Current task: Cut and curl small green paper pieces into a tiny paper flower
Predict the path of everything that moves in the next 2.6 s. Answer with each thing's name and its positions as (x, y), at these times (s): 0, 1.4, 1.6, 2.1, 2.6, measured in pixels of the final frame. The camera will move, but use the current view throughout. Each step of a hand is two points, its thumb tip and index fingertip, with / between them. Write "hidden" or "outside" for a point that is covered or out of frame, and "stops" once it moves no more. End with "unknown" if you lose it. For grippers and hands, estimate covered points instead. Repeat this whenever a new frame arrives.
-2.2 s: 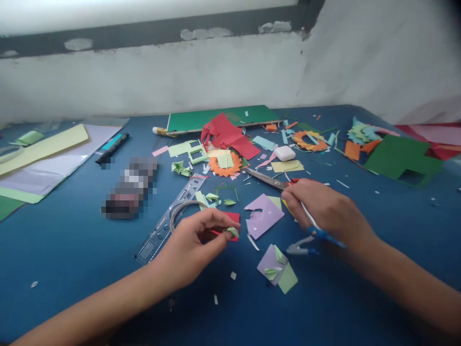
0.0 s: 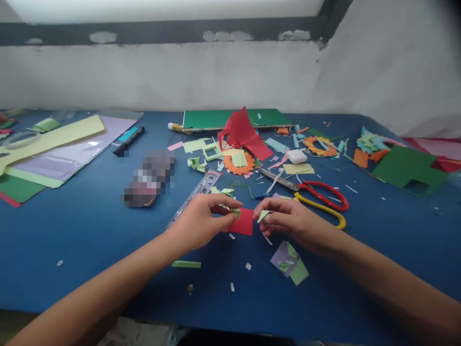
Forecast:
small folded green paper flower piece: (235, 212) hidden hidden (261, 228) (264, 235)
small light green paper petal: (264, 215) hidden hidden (262, 233) (263, 239)
left hand: (241, 215)/(243, 211) (246, 227)/(259, 224) (248, 228)/(265, 223) (256, 226)/(265, 226) (254, 229)/(268, 235)
right hand: (261, 219)/(257, 218) (256, 225)/(259, 227) (253, 223)/(258, 225) (262, 226)/(265, 228) (265, 230)/(266, 230)

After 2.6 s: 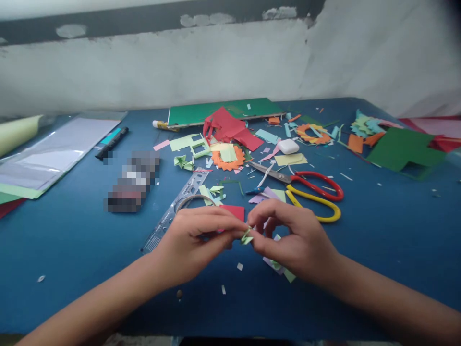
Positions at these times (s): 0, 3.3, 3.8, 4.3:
red and yellow handled scissors: (295, 185) (294, 182) (330, 147) (301, 194)
thin roll of tape: (194, 210) (216, 193) (218, 196) (224, 204)
small folded green paper flower piece: (247, 237) (237, 232) stops
left hand: (238, 230)/(252, 236) (221, 210)/(221, 174) (222, 219)/(220, 177) (228, 228)/(233, 182)
right hand: (251, 230)/(251, 230) (297, 192)/(301, 183) (315, 162)/(328, 151) (292, 214)/(296, 199)

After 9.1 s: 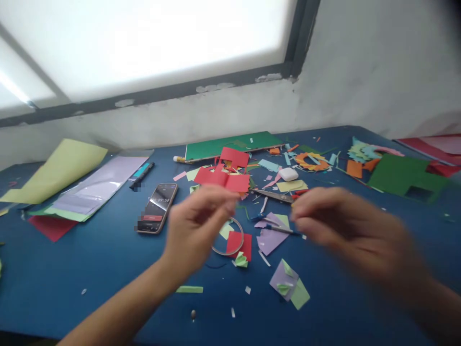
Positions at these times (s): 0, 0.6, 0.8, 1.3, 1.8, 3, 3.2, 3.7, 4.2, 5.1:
small folded green paper flower piece: (241, 259) (241, 259) (241, 259) (243, 261) (248, 252) (251, 245) (251, 245) (248, 243) (241, 242) (243, 235)
left hand: (239, 216)/(244, 213) (243, 252)/(243, 212) (243, 254)/(249, 213) (238, 254)/(246, 258) (242, 254)/(244, 258) (252, 247)/(257, 239) (253, 246)/(258, 240) (251, 242)/(253, 238) (246, 239)/(245, 240) (250, 239)/(252, 233)
right hand: (280, 223)/(277, 221) (252, 251)/(249, 256) (256, 250)/(253, 257) (254, 269)/(255, 262) (253, 260)/(254, 252) (261, 247)/(254, 246) (264, 250)/(254, 246) (258, 254)/(250, 241) (257, 259)/(245, 243) (257, 253)/(249, 239)

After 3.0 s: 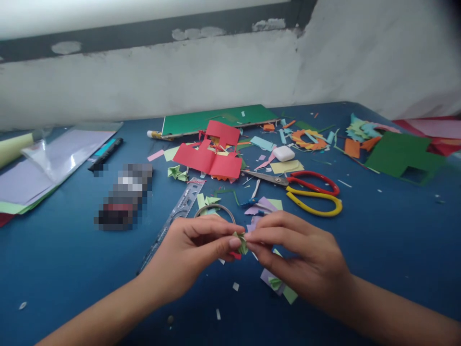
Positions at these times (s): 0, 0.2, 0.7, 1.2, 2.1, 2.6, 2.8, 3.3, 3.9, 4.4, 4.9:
small folded green paper flower piece: (241, 243) (241, 242) (238, 240) (227, 238) (231, 229) (241, 238) (241, 237) (238, 236) (240, 232) (236, 236) (243, 246)
left hand: (243, 243)/(250, 234) (243, 243)/(251, 235) (240, 238)/(244, 232) (235, 233)/(233, 234) (240, 233)/(242, 225) (245, 242)/(255, 232) (246, 242)/(256, 233) (243, 238)/(248, 229) (242, 239)/(251, 229) (242, 236)/(244, 226) (251, 246)/(252, 237)
right hand: (253, 244)/(246, 244) (257, 246)/(245, 243) (250, 253)/(240, 237) (248, 259)/(233, 239) (248, 251)/(238, 233) (258, 245)/(250, 239) (259, 247)/(249, 242) (250, 252)/(243, 230) (247, 255)/(242, 237) (251, 254)/(244, 230) (256, 239)/(255, 235)

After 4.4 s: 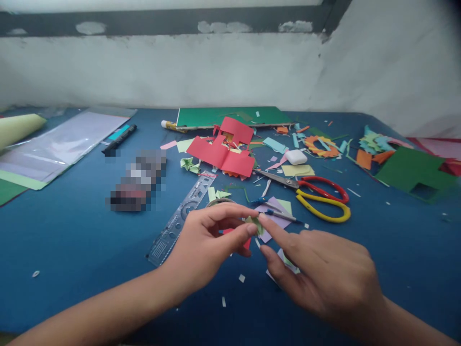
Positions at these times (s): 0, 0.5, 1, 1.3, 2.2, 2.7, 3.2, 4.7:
red and yellow handled scissors: (301, 188) (301, 188) (301, 188) (301, 188) (301, 188) (301, 188) (301, 188) (306, 180)
small folded green paper flower piece: (255, 226) (260, 236) (261, 234) (261, 235) (260, 233) (259, 231) (262, 233) (247, 237)
left hand: (260, 227)/(263, 218) (268, 238)/(269, 230) (268, 237)/(269, 229) (266, 237)/(270, 232) (255, 240)/(275, 236) (265, 236)/(266, 226) (272, 244)/(268, 232) (244, 235)/(251, 238)
right hand: (267, 245)/(262, 222) (274, 231)/(270, 228) (274, 235)/(270, 235) (270, 237)/(272, 236) (270, 235)/(272, 237) (272, 233)/(266, 227) (272, 232)/(266, 232) (314, 190)/(320, 181)

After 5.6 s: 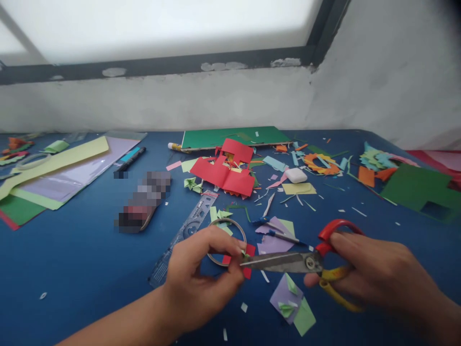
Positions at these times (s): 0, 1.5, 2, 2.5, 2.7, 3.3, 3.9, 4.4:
red and yellow handled scissors: (317, 263) (317, 260) (322, 264) (327, 267) (328, 266) (328, 264) (327, 265) (331, 252)
small folded green paper flower piece: (245, 257) (245, 261) (244, 266) (246, 273) (246, 273) (246, 268) (245, 271) hidden
left hand: (236, 258)/(244, 262) (238, 264)/(240, 272) (237, 269)/(241, 267) (240, 276)/(243, 272) (240, 277)/(243, 270) (240, 275)/(245, 268) (241, 274)/(249, 272) (239, 255)/(253, 254)
right hand: (306, 272)/(336, 261) (311, 254)/(342, 263) unknown

